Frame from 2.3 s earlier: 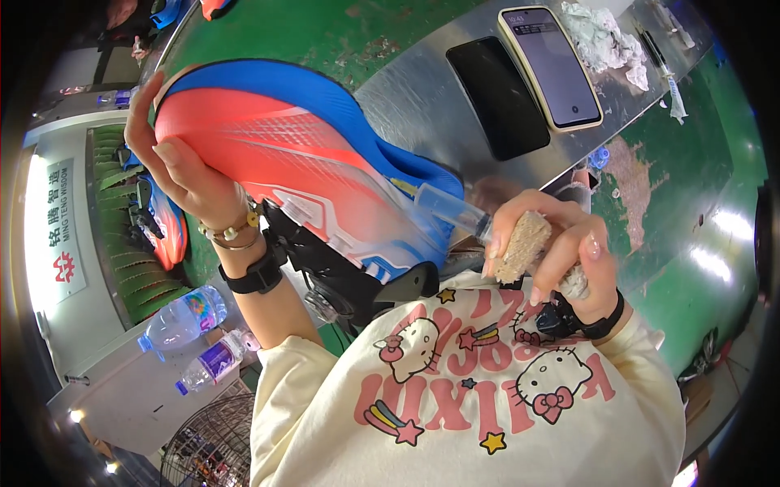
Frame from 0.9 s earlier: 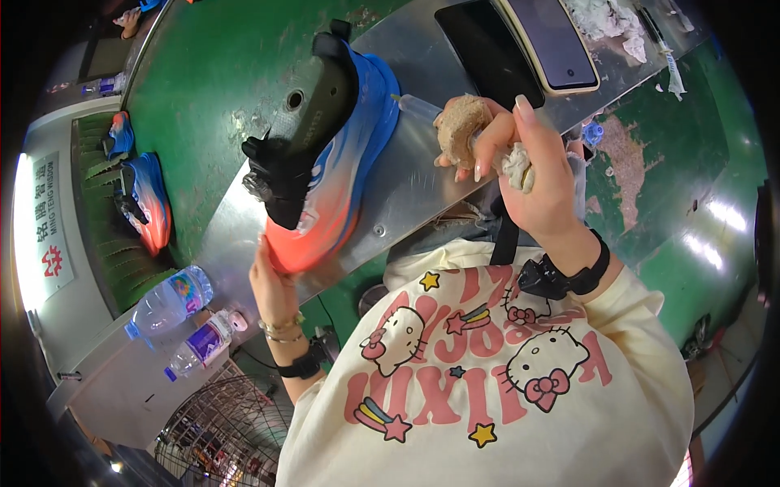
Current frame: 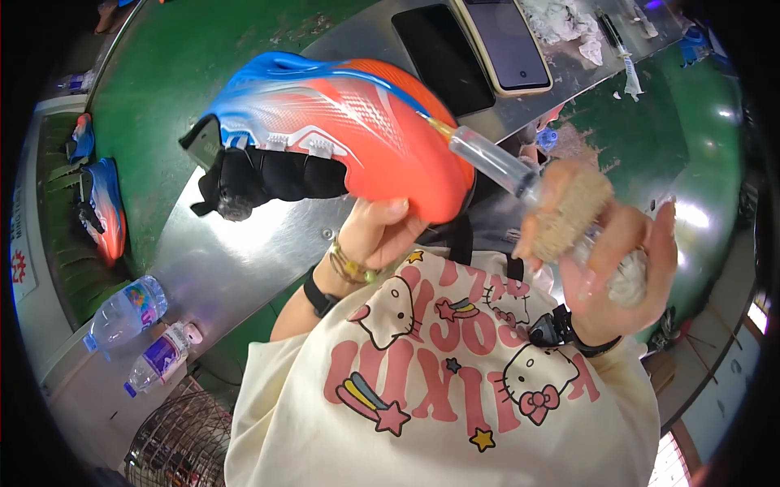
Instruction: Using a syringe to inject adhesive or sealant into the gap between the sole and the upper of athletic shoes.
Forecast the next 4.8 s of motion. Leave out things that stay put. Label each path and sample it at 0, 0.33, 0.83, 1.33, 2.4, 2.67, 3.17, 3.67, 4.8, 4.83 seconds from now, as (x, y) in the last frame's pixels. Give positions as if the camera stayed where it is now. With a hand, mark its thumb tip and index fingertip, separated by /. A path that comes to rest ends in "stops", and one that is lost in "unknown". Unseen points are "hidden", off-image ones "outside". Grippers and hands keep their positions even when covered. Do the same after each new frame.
coral and blue athletic shoe: (335, 140) (365, 107) (367, 69) (357, 37) (106, 193) stops
clear syringe with beige rubber block: (512, 174) (561, 170) (556, 146) (535, 140) (605, 90) (591, 68) (590, 79) (607, 40) (572, 63) (578, 63)
left hand: (390, 207)/(414, 160) (440, 146)/(445, 107) (439, 89)/(441, 66) (416, 35)/(438, 51) (129, 201)/(131, 191) (197, 208)/(180, 189) (272, 243)/(245, 214) (272, 244)/(245, 215) outside outside
right hand: (666, 200)/(591, 282) (693, 228)/(613, 294) (685, 242)/(585, 281) (646, 261)/(545, 269) (646, 148)/(613, 144) (614, 107)/(588, 107) (616, 121)/(576, 121) (607, 71)/(578, 73) (592, 85)/(559, 83) (588, 82)/(559, 82)

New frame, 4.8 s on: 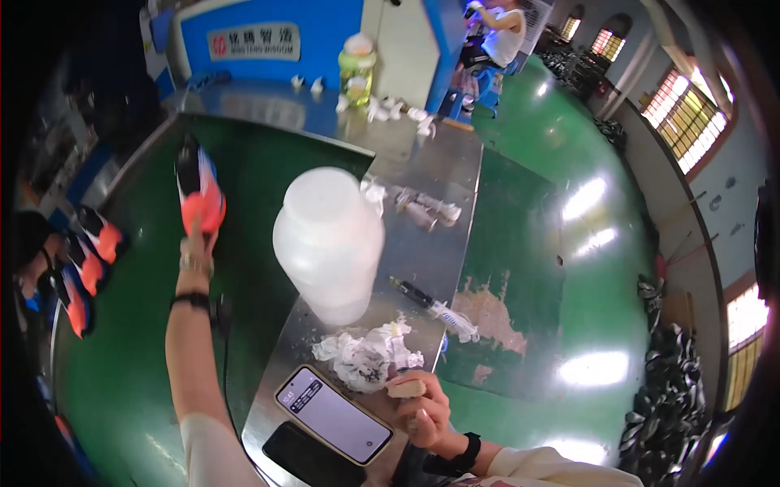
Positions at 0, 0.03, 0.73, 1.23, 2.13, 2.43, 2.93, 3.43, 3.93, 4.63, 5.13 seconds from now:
coral and blue athletic shoe: (200, 189) (210, 193) outside hidden outside outside outside outside outside outside outside
clear syringe with beige rubber block: (402, 387) (407, 381) (407, 407) outside outside outside outside outside outside outside outside
left hand: (208, 206)/(214, 212) (202, 217)/(210, 222) outside unknown
right hand: (425, 407)/(403, 408) (421, 406)/(402, 407) (427, 424)/(410, 426) outside unknown

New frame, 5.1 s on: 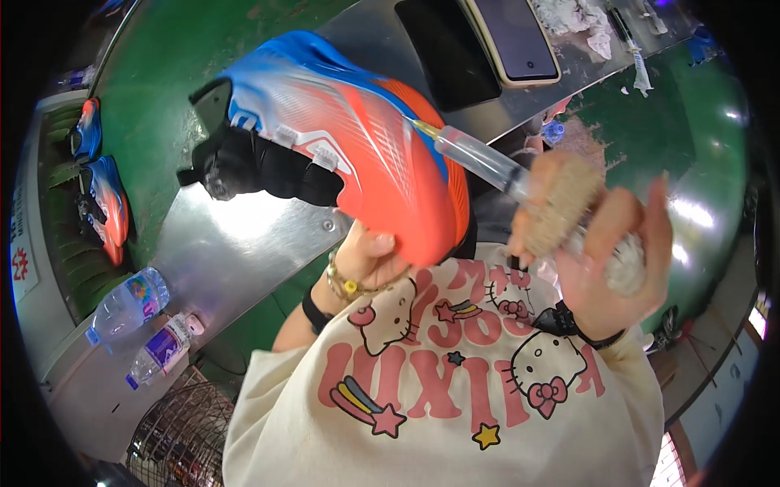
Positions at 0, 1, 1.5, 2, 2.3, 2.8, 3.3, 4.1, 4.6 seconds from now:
coral and blue athletic shoe: (341, 146) (488, 2) outside outside (173, 94) (73, 193) stops
clear syringe with beige rubber block: (500, 170) (591, 137) (571, 146) (655, 128) (629, 88) (612, 72) (594, 35) (589, 35) (586, 35)
left hand: (385, 239)/(416, 191) (472, 57)/(475, 41) (453, 13)/(477, 36) (403, 29)/(430, 32) (175, 103)/(201, 84) (160, 193)/(162, 181) (281, 227)/(250, 203) unknown
right hand: (664, 182)/(595, 265) (712, 258)/(609, 290) (669, 296)/(576, 277) (703, 287)/(632, 255) (655, 122)/(614, 126) (623, 107)/(590, 108) (588, 56)/(575, 53) (577, 48)/(564, 43) (577, 49)/(563, 45)

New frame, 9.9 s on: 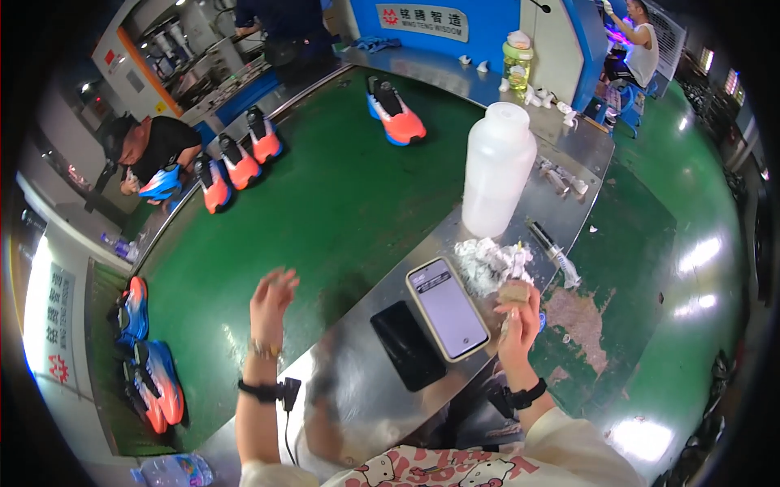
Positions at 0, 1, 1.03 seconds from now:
coral and blue athletic shoe: (395, 113) (349, 228) (340, 250)
clear syringe with beige rubber block: (514, 286) (501, 296) (499, 297)
left hand: (276, 280)/(284, 272) (312, 251)/(317, 244) (299, 280)/(306, 266)
right hand: (513, 311)/(500, 310) (494, 319)/(487, 317) (494, 318)/(486, 316)

